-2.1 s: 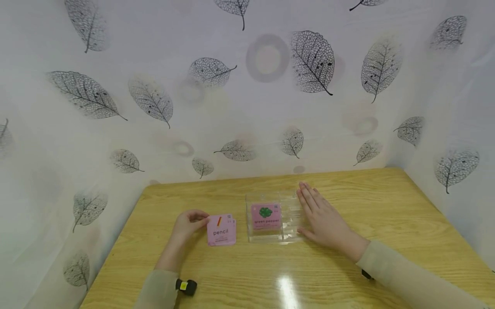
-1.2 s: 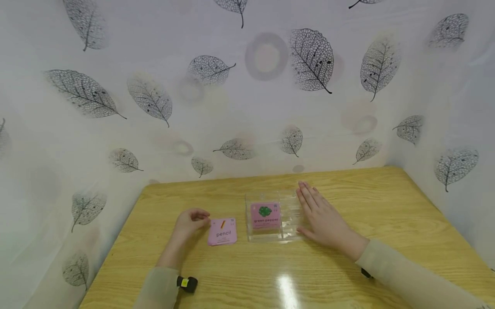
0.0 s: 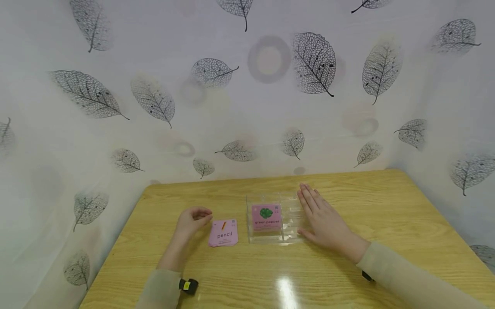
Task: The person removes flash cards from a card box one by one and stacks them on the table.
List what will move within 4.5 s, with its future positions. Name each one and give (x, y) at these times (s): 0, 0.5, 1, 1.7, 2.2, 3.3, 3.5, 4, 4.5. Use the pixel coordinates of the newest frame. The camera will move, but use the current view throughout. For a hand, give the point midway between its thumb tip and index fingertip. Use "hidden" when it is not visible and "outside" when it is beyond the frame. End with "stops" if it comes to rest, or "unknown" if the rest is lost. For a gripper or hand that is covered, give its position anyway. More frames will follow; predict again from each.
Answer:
left hand: (210, 216) (213, 216) (218, 214) (227, 211) (234, 209) (244, 208) (245, 208) stops

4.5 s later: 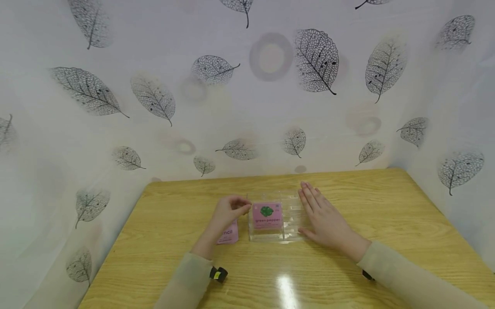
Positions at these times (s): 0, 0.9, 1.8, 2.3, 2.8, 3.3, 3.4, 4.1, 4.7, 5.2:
pink green pepper flash card: (267, 215) (267, 216) (266, 215) (265, 214) (264, 213) (263, 209) (263, 209) (261, 208) (259, 207) (257, 207)

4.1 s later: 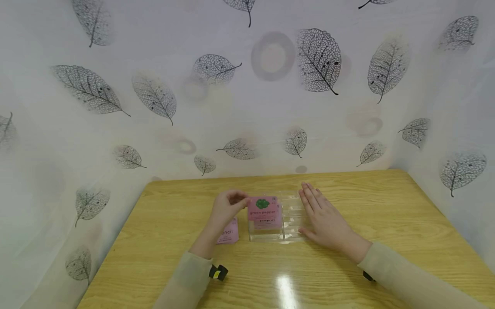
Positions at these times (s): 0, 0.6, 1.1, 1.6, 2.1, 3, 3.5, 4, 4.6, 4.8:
pink green pepper flash card: (262, 208) (260, 207) (258, 207) (256, 208) (249, 209) (237, 210) (233, 212) (228, 215) (224, 219) (222, 220)
left hand: (249, 200) (246, 199) (244, 199) (241, 201) (235, 202) (223, 204) (218, 204) (213, 207) (209, 210) (208, 211)

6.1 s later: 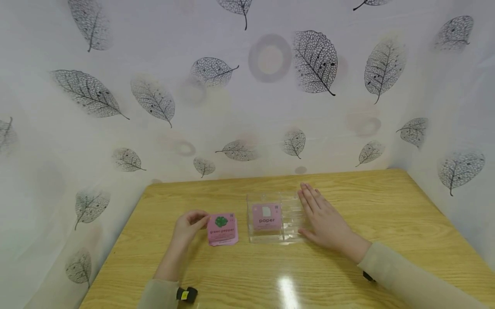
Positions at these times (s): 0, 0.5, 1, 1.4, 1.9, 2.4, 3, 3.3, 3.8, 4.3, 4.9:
left hand: (208, 217) (210, 218) (209, 218) (208, 218) (209, 218) (210, 223) (211, 217) (213, 217) (217, 217) (220, 216) (226, 215)

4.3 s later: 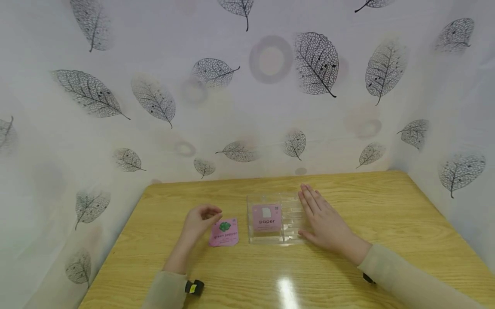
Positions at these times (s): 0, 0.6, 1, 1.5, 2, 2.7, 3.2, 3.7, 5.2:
left hand: (220, 215) (226, 215) (232, 215) (238, 214) (243, 212) (248, 209) (250, 208) stops

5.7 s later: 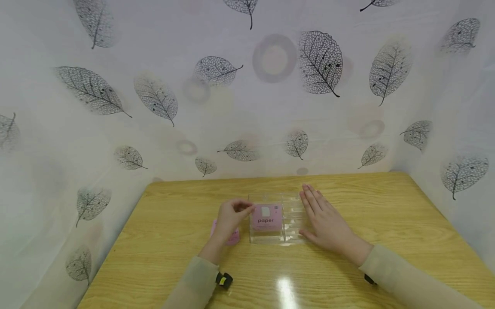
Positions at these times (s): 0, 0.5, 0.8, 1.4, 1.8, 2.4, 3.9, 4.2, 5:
pink paper flash card: (266, 217) (265, 216) (264, 216) (263, 213) (261, 211) (258, 209) (243, 212) (239, 213) (230, 218)
left hand: (253, 207) (252, 207) (252, 207) (249, 205) (247, 204) (243, 201) (228, 204) (224, 205) (215, 209)

